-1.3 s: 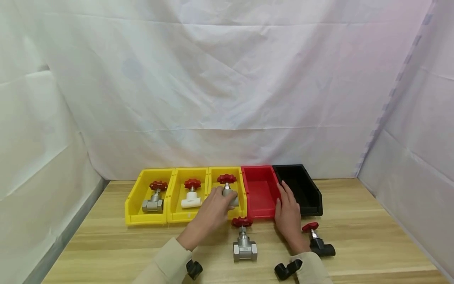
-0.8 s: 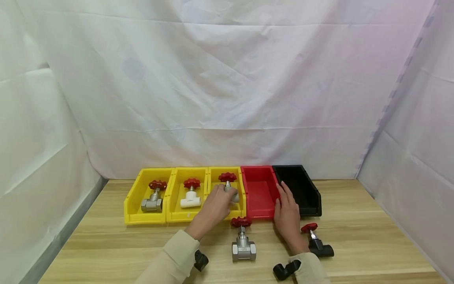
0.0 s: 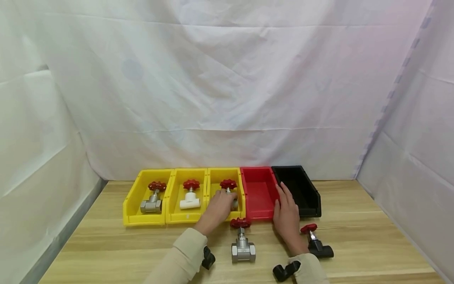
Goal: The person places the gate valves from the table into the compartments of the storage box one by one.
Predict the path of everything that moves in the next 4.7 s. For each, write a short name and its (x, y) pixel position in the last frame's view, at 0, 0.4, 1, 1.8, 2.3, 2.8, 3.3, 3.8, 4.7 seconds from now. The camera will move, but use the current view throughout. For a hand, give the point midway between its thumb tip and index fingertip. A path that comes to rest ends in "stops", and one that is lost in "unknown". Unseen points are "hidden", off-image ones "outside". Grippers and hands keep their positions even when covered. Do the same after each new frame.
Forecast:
left hand: (233, 204) (233, 204) (233, 204) (219, 205) (210, 207) stops
right hand: (276, 195) (276, 195) (276, 195) (277, 195) (276, 195) (274, 194) (272, 199) (258, 214) (237, 244)

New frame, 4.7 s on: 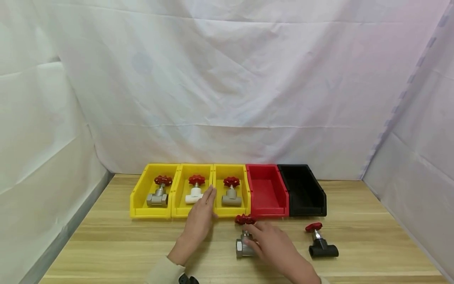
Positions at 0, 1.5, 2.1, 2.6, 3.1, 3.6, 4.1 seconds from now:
right hand: (243, 239) (237, 253) (238, 253) (236, 255) (236, 254) (236, 251) (238, 248)

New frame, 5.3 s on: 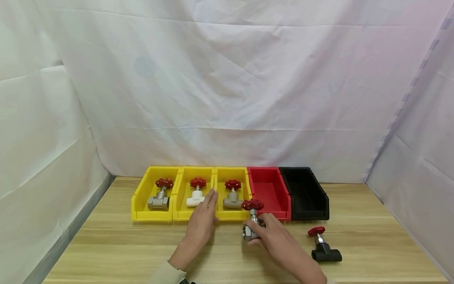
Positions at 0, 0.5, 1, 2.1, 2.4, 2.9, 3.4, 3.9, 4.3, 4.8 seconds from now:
silver metal gate valve with red handwheel: (254, 221) (258, 214) (261, 207) (269, 193) (267, 191) (266, 193) stops
right hand: (244, 237) (250, 229) (254, 220) (263, 205) (262, 202) stops

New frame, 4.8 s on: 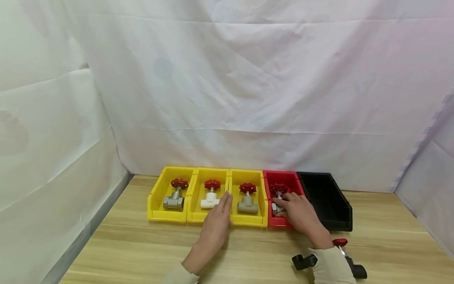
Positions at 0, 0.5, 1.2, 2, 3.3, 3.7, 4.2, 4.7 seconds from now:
right hand: (275, 209) (275, 209) (276, 210) (277, 211) (282, 211) (277, 217) (282, 225) (311, 240)

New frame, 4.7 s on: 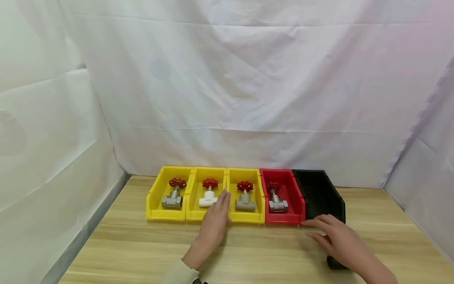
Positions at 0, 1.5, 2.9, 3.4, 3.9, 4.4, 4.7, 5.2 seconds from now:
black gate valve with red handwheel: (339, 254) (338, 252) (338, 250) (338, 248) (337, 243) (335, 235) (335, 230) (332, 214)
right hand: (307, 234) (330, 265) (333, 265) (333, 264) (333, 260) (329, 248) (330, 244) (328, 227)

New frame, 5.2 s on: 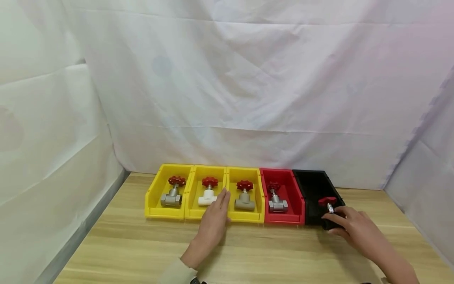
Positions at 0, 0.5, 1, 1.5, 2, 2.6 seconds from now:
black gate valve with red handwheel: (332, 215) (329, 203) (323, 196) (317, 197) (314, 199) (314, 200)
right hand: (328, 228) (324, 214) (317, 206) (312, 205) (311, 208) (311, 209)

